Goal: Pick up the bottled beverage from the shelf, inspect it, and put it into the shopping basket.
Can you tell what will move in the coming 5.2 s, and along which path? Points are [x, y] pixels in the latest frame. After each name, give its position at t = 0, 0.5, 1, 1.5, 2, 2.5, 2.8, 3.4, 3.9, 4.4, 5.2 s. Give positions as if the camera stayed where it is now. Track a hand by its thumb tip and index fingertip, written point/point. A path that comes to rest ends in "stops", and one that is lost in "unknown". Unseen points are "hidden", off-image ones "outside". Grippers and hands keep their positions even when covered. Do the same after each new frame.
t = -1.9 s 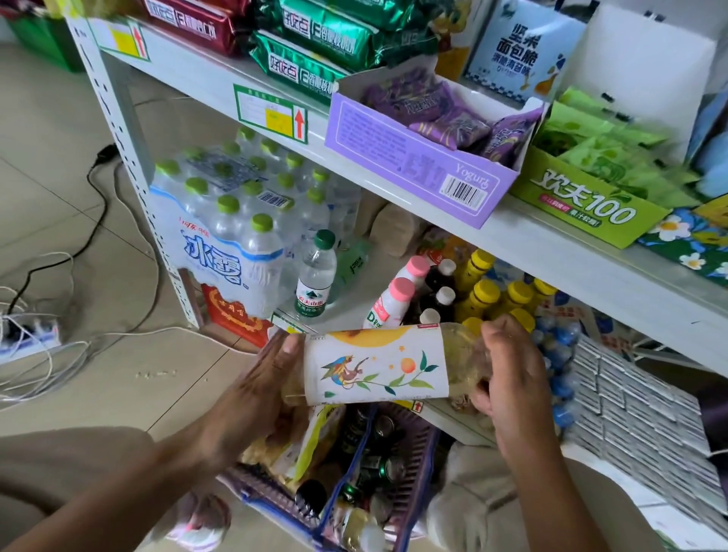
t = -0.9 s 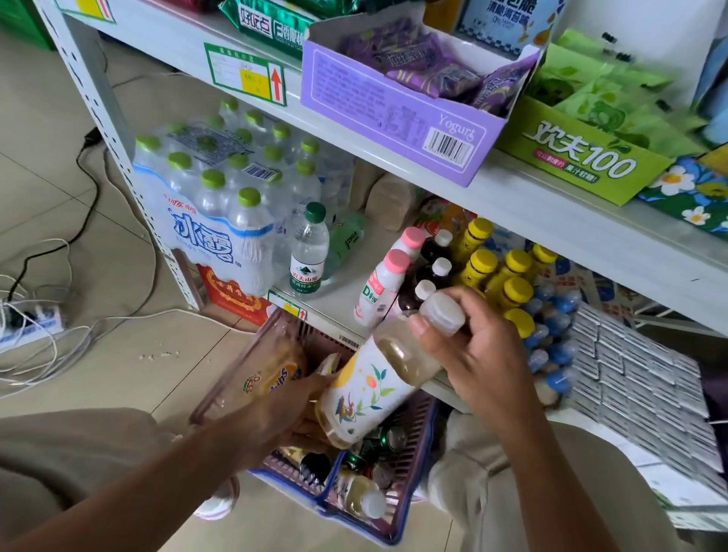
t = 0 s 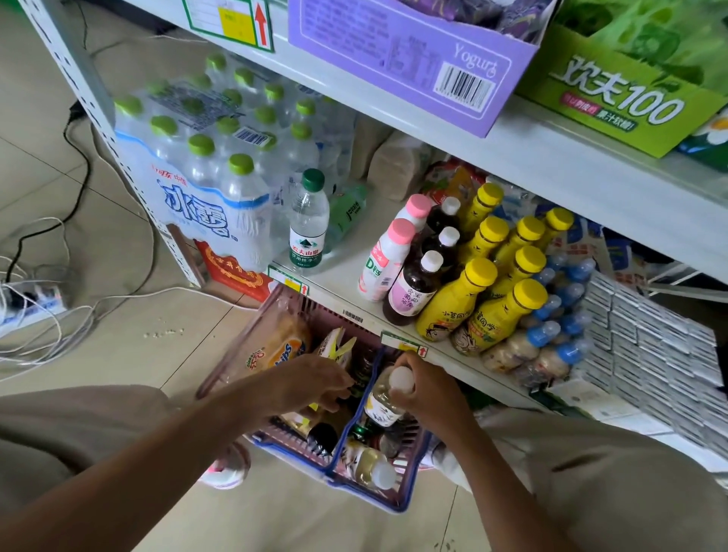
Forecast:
tea bottle with white bird label: [387, 398] [383, 417] [379, 421] [380, 410] stops
white AD milk bottle with pink cap: [386, 261] [386, 261] [386, 261] [386, 261] [383, 260] [361, 253] [359, 245] [356, 249] [366, 251] [374, 246] [370, 246]
white AD milk bottle with pink cap: [411, 217] [411, 217] [411, 217] [411, 217] [411, 217] [411, 217] [411, 217] [411, 217] [411, 217] [411, 219] [383, 158]
left hand: [342, 375]/[352, 380] [346, 375]/[352, 379] [351, 377]/[355, 381] [373, 368]/[370, 349] [368, 309]/[364, 299] [379, 272]/[362, 244] [387, 269]/[348, 254] [387, 263]/[355, 248] [363, 281]/[373, 248] [377, 277]/[369, 244] [345, 191]/[340, 161]
right hand: [390, 395]/[399, 374] [392, 420]/[401, 391] [392, 432]/[397, 406] [385, 377]/[394, 377] [389, 232]/[397, 201] [343, 231]/[378, 230] [344, 214]/[384, 225] [349, 238]/[376, 223] [362, 236]/[381, 220] [409, 211]/[414, 192] [410, 195]/[430, 175]

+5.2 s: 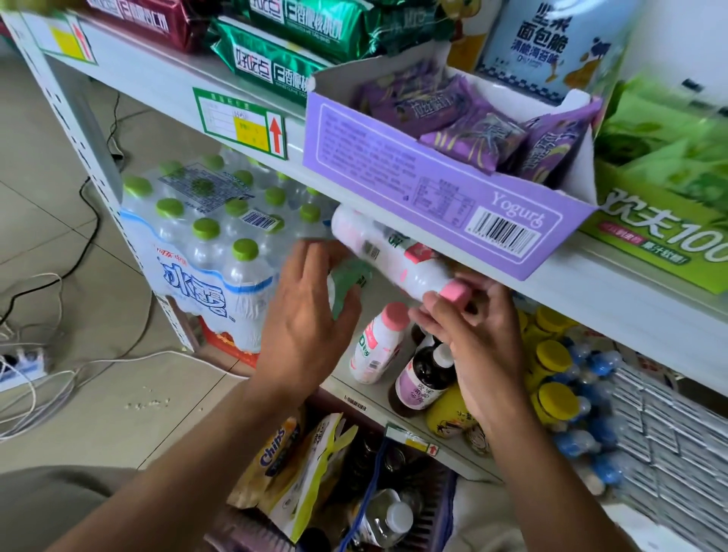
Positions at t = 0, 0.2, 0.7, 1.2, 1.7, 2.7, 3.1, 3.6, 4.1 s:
white AD milk bottle with pink cap: [396, 254] [387, 294] [385, 346] [384, 304] [403, 282] [423, 308] stops
dark drink bottle with white cap and purple label: [422, 379] [422, 379] [422, 379] [422, 379] [422, 379] [424, 382] [418, 386] [406, 416] [411, 401]
left hand: [354, 289]/[350, 259] [344, 310]/[326, 226] [341, 401]/[337, 357] [359, 356]/[345, 306] [323, 352]/[312, 323] [349, 387]/[338, 364] [354, 419]/[347, 405] [431, 437]/[403, 381] [420, 427]/[411, 389]
right hand: [425, 298]/[448, 278] [435, 301]/[457, 301] [459, 295]/[456, 321] [423, 260]/[435, 244] [398, 255]/[419, 249] [431, 360]/[438, 337] [412, 356]/[432, 345] [402, 372]/[442, 378] [409, 368]/[441, 366]

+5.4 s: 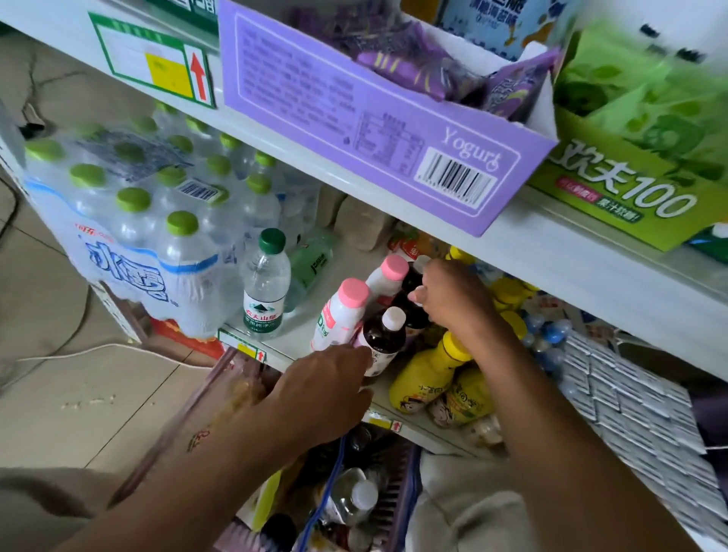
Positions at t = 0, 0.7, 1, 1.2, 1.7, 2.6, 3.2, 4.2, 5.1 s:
left hand: [372, 384]/[371, 355] [358, 387]/[364, 351] [361, 383]/[367, 350] [371, 386]/[375, 355] [460, 374]/[446, 342] [468, 388]/[460, 363] [523, 390]/[496, 380] [439, 405]/[449, 369] [427, 360]/[431, 321]
right hand: [410, 291]/[426, 292] [415, 262]/[429, 263] [424, 264]/[431, 259] [422, 262]/[431, 263] [448, 332]/[473, 328] [522, 358]/[536, 354] [493, 372]/[526, 360] [497, 326]/[520, 327] [453, 284]/[477, 291]

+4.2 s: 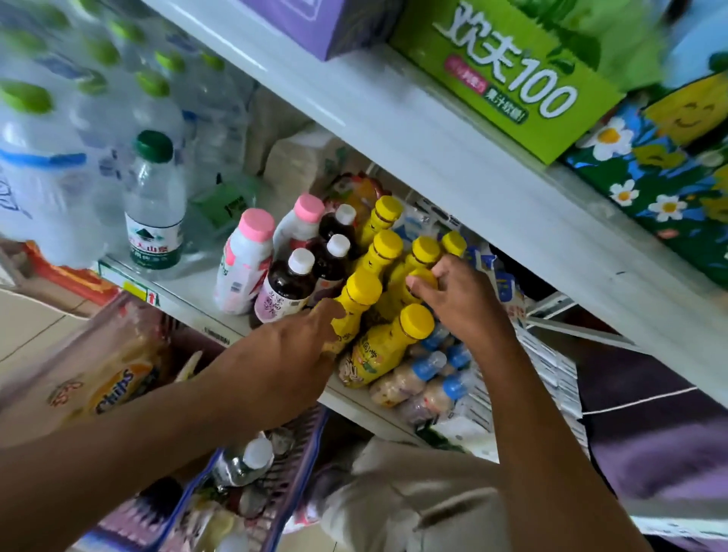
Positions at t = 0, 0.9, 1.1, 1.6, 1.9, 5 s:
left hand: [330, 344]/[347, 310] [321, 295]/[332, 255] [320, 286]/[325, 247] [303, 276]/[312, 254] [309, 272]/[323, 244] [361, 300]/[374, 272]
right hand: [409, 279]/[431, 283] [369, 232]/[393, 243] [370, 238]/[393, 243] [375, 198]/[393, 205] [364, 182]/[393, 192] [442, 246]/[451, 238]

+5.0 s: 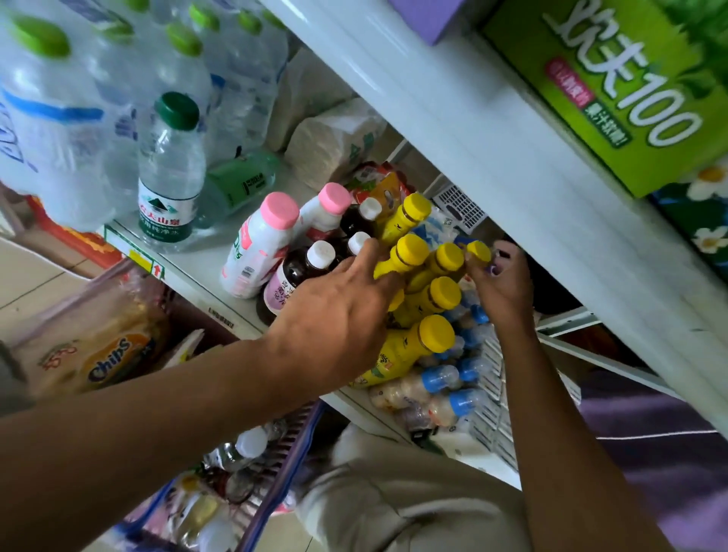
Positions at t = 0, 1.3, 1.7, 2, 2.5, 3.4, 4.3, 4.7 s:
left hand: [383, 309]/[398, 279] [445, 397]/[424, 380] [466, 424]/[453, 403] [468, 416]/[451, 396] [448, 421]/[435, 403] [436, 437]/[436, 397] [419, 383]/[426, 355] [418, 384]/[423, 355]
right hand: [467, 257]/[477, 250] [463, 386]/[476, 383] [466, 400]/[484, 399] [468, 400]/[483, 403] [474, 364]/[495, 375] [447, 342]/[465, 350] [474, 328]/[484, 341] [468, 330]/[478, 334]

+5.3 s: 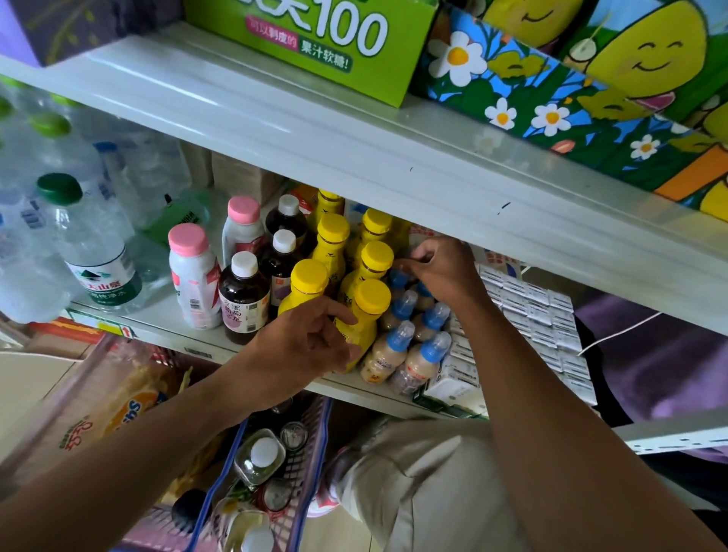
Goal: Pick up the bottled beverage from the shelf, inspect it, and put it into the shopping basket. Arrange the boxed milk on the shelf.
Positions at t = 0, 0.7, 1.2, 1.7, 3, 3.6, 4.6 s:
left hand: [357, 352]/[353, 326] [360, 357]/[361, 331] [376, 367]/[373, 345] [379, 372]/[377, 350] [440, 401]/[462, 390] [473, 427]/[492, 388] [489, 423]/[522, 362]
right hand: [394, 263]/[409, 266] [407, 238]/[420, 245] [413, 244]/[419, 250] [445, 245]/[448, 250] [509, 330]/[502, 310] [553, 468]/[563, 413] [530, 415]/[532, 374]

